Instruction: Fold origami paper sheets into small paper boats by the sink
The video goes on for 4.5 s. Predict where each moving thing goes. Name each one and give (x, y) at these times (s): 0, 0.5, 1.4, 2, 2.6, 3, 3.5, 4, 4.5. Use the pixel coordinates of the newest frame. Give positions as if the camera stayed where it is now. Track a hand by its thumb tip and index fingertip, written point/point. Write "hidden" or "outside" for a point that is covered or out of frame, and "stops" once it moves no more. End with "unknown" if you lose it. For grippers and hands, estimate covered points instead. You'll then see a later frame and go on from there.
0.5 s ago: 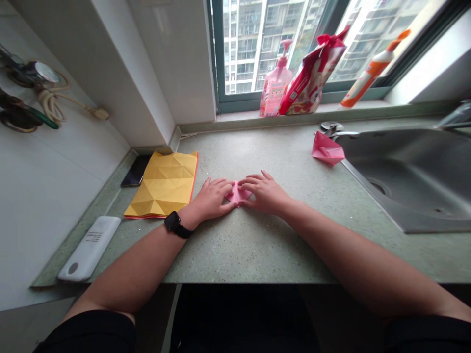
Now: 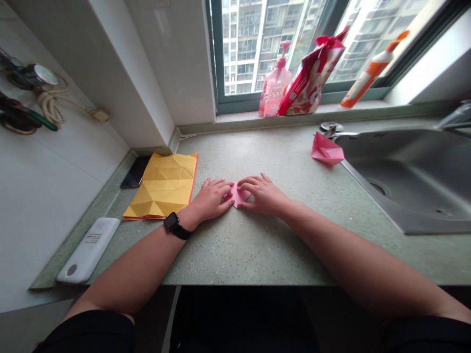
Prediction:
pink folded origami paper boat: (238, 195) (236, 195) (235, 194) (236, 192) (237, 193) (237, 192) (237, 191) (241, 181) (250, 170)
left hand: (232, 202)/(232, 199) (231, 200)/(231, 199) (230, 200)/(229, 185) (233, 194)/(230, 181) (231, 194)/(230, 196) (233, 195)/(232, 193) (232, 192)/(232, 193) (227, 183)/(223, 183) (222, 181)/(219, 183)
right hand: (237, 207)/(236, 195) (242, 199)/(238, 192) (245, 196)/(241, 188) (244, 191)/(240, 187) (244, 192)/(243, 196) (242, 192)/(242, 196) (241, 193)/(239, 193) (256, 174)/(254, 176) (271, 160)/(265, 161)

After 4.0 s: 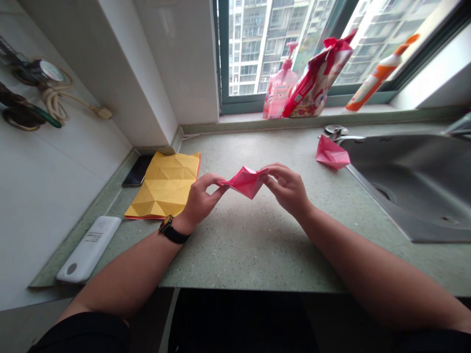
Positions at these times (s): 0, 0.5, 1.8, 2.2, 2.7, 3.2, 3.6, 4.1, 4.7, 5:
pink folded origami paper boat: (245, 182) (254, 171) (239, 195) (241, 204) stops
left hand: (231, 185)/(227, 185) (225, 182)/(222, 184) (235, 195)/(233, 186) (238, 199)/(238, 199) (235, 197)/(236, 199) (237, 203)/(238, 202) (239, 225)/(238, 200) (240, 215)/(238, 194) (240, 200)/(234, 182) (244, 218)/(248, 193)
right hand: (261, 176)/(258, 178) (276, 162)/(270, 163) (248, 188)/(248, 174) (247, 189)/(244, 172) (243, 197)/(239, 194) (243, 206)/(240, 198) (244, 217)/(237, 197) stops

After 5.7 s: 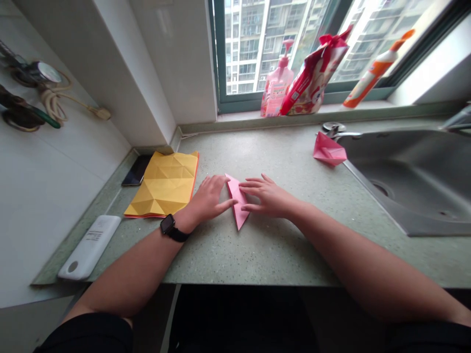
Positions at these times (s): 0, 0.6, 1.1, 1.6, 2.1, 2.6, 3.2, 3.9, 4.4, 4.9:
pink folded origami paper boat: (238, 202) (240, 202) (242, 194) (246, 192) (243, 191) (242, 192) (246, 194) (317, 131) (371, 139) (370, 139)
left hand: (236, 205)/(234, 184) (237, 204)/(242, 183) (235, 201)/(238, 194) (235, 207)/(243, 196) (233, 200)/(240, 196) (234, 198)/(236, 203) (235, 201)/(238, 206) (271, 181)/(270, 182) (311, 166)/(315, 162) (318, 163)/(317, 166)
right hand: (241, 210)/(235, 194) (243, 194)/(239, 177) (250, 189)/(245, 175) (256, 191)/(257, 179) (256, 184)/(256, 178) (240, 192)/(246, 194) (242, 195)/(245, 194) (318, 132)/(320, 133) (379, 132)/(374, 140) (377, 133)/(373, 141)

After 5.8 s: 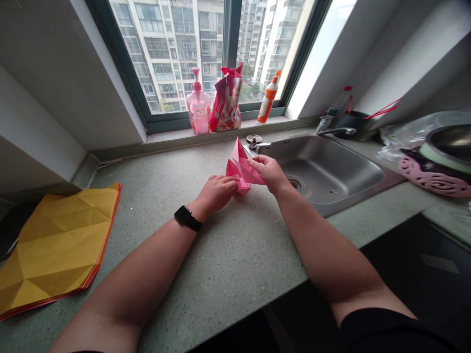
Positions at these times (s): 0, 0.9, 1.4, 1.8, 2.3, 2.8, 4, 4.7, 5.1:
pink folded origami paper boat: (245, 166) (248, 173) (249, 170) (248, 170) (250, 170) (251, 172) (251, 173) (248, 174) (247, 179)
pink paper boat: (235, 177) (239, 182) (241, 181) (240, 181) (241, 181) (240, 181) (240, 180) (240, 184) (242, 190)
right hand: (244, 160)/(250, 164) (244, 168)/(249, 170) (245, 166)/(251, 168) (245, 168)/(251, 169) (248, 168)/(251, 170) (250, 170)/(252, 171) (247, 169)/(252, 171) (246, 170)/(250, 174) (245, 175)/(253, 180)

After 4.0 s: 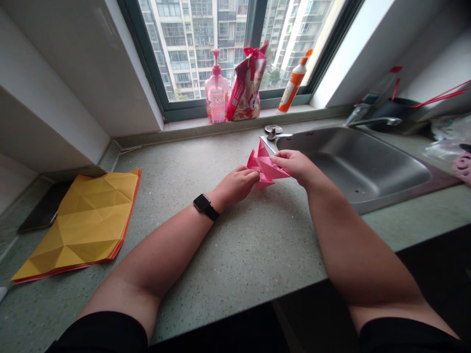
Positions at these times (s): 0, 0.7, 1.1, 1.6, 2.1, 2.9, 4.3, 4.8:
pink folded origami paper boat: (269, 165) (265, 166) (265, 171) (257, 173) (249, 172) (264, 166) stops
pink paper boat: (257, 172) (257, 175) (259, 181) (257, 185) hidden hidden hidden hidden
left hand: (253, 181)/(256, 187) (253, 183)/(262, 186) (256, 183)/(261, 187) (248, 182)/(253, 177) (241, 181)/(242, 184) (255, 177)/(256, 180) (92, 237)/(102, 231) (102, 251)/(101, 239)
right hand: (265, 160)/(270, 162) (264, 162)/(268, 166) (262, 167)/(270, 173) (251, 173)/(260, 180) (249, 174)/(256, 181) (292, 140)/(283, 149) (270, 177)/(269, 168) (243, 173)/(242, 164)

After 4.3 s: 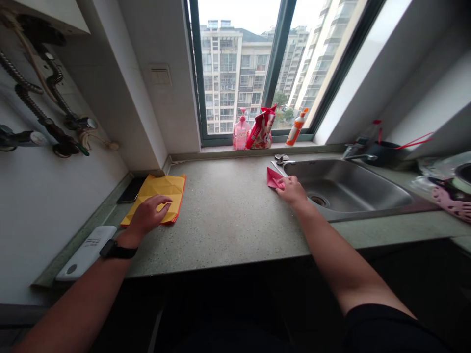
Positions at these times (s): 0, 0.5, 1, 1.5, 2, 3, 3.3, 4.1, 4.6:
golden yellow creased paper sheet: (158, 194) (158, 194) (158, 198) (169, 192) (220, 201) stops
left hand: (169, 204)/(170, 204) (167, 218)/(165, 212) (168, 212)/(167, 210) (180, 180)/(179, 184) (241, 220)/(242, 214) (238, 242)/(247, 224) (239, 243)/(247, 223) (234, 232)/(245, 218) (234, 235)/(239, 215)
right hand: (278, 189)/(278, 183) (258, 182)/(257, 177) (219, 196)/(214, 198) (228, 183)/(225, 183) (230, 190)/(229, 191) (208, 200)/(201, 190) (203, 195)/(197, 185) (227, 191)/(226, 183) (227, 191)/(226, 183)

